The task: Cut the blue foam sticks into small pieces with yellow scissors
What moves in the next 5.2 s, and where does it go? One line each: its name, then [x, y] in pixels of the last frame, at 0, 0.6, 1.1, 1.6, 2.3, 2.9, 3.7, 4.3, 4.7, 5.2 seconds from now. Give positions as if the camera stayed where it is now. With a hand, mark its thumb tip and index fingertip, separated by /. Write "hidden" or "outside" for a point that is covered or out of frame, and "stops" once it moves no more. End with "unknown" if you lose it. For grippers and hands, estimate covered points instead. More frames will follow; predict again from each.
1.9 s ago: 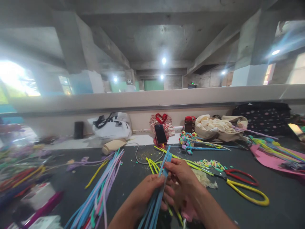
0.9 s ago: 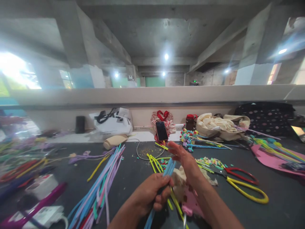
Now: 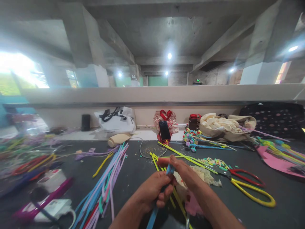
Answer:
bundle of blue foam sticks: [161, 193] [159, 191] [157, 195] [158, 193] [158, 196] [157, 196] [157, 196] [159, 197] [161, 197] [154, 191]
left hand: [173, 175]/[177, 184] [170, 170]/[174, 179] [171, 170]/[173, 178] [172, 173]/[173, 180] [172, 172]/[176, 181] [170, 171]/[173, 180] [169, 170]/[172, 179] [173, 176]/[177, 185] [167, 186]/[173, 197] [162, 186]/[162, 198]
right hand: [173, 154]/[161, 158] [175, 152]/[164, 155] [167, 164]/[165, 166] [168, 169]/[169, 170] [171, 157]/[161, 158] [171, 156]/[161, 159] [166, 162]/[161, 164] [165, 167]/[165, 172] [165, 167]/[166, 172] [167, 158]/[165, 169]

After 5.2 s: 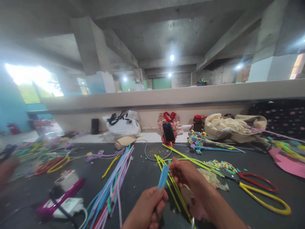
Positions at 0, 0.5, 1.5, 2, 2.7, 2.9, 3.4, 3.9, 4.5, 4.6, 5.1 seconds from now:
bundle of blue foam sticks: [159, 193] [164, 193] [139, 195] [139, 193] [140, 189] [141, 190] [140, 190] [138, 194] [130, 197] stops
yellow and red handled scissors: [243, 183] [243, 183] [243, 183] [243, 183] [243, 181] [244, 183] [250, 182] [258, 182] [196, 208] [203, 204] [213, 197]
pink hot glue gun: [198, 207] [198, 207] [198, 207] [208, 209] [211, 199] stops
left hand: [166, 188]/[167, 200] [170, 191]/[172, 205] [146, 180]/[146, 188] [147, 182]/[147, 189] [147, 181]/[147, 191] [146, 181]/[146, 190] [145, 182]/[146, 191] [144, 182]/[146, 191] [137, 180]/[138, 184] stops
right hand: [171, 160]/[169, 171] [164, 174]/[163, 179] [251, 192]/[245, 191] outside/[222, 224] [249, 193]/[239, 183] [257, 189]/[243, 178] unknown

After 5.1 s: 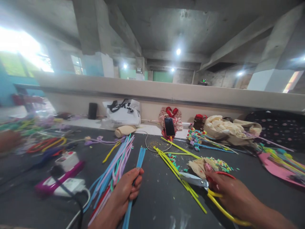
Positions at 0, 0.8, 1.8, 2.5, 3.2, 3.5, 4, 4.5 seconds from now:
bundle of blue foam sticks: [134, 183] [134, 185] [149, 200] [150, 200] [150, 201] [150, 198] [154, 193] [155, 192]
yellow and red handled scissors: [211, 188] [183, 177] [174, 201] [172, 192] [174, 187] [175, 184] [176, 195] [173, 196]
left hand: [141, 168]/[143, 173] [141, 170]/[143, 176] [150, 202]/[153, 220] unknown
right hand: [224, 194]/[205, 175] [183, 185]/[179, 176] [171, 217]/[172, 202] [169, 202]/[171, 203] [177, 202]/[178, 206] [174, 194]/[179, 199] [173, 206]/[174, 206] [170, 206]/[174, 209]

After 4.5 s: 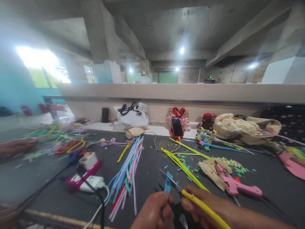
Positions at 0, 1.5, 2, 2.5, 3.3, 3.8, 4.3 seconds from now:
yellow and red handled scissors: [185, 194] [188, 199] hidden hidden [190, 181] [183, 176] [182, 186]
left hand: [168, 191]/[171, 202] [165, 186]/[170, 196] [166, 186]/[170, 197] [167, 189]/[172, 197] [167, 189]/[170, 194] [186, 200]/[186, 222] [186, 220]/[185, 218]
right hand: [182, 204]/[187, 208] [190, 218]/[186, 209] unknown

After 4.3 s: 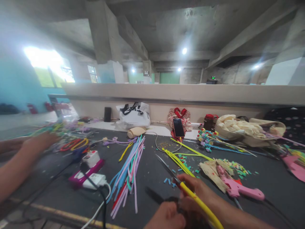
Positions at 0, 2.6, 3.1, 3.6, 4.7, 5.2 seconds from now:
yellow and red handled scissors: [183, 186] [185, 198] [183, 196] [180, 188] [191, 195] [185, 196]
right hand: [181, 205]/[175, 183] [182, 211]/[179, 198] [179, 208]/[179, 201] [177, 193]/[181, 200] [190, 210]/[193, 208] [178, 209]/[184, 207]

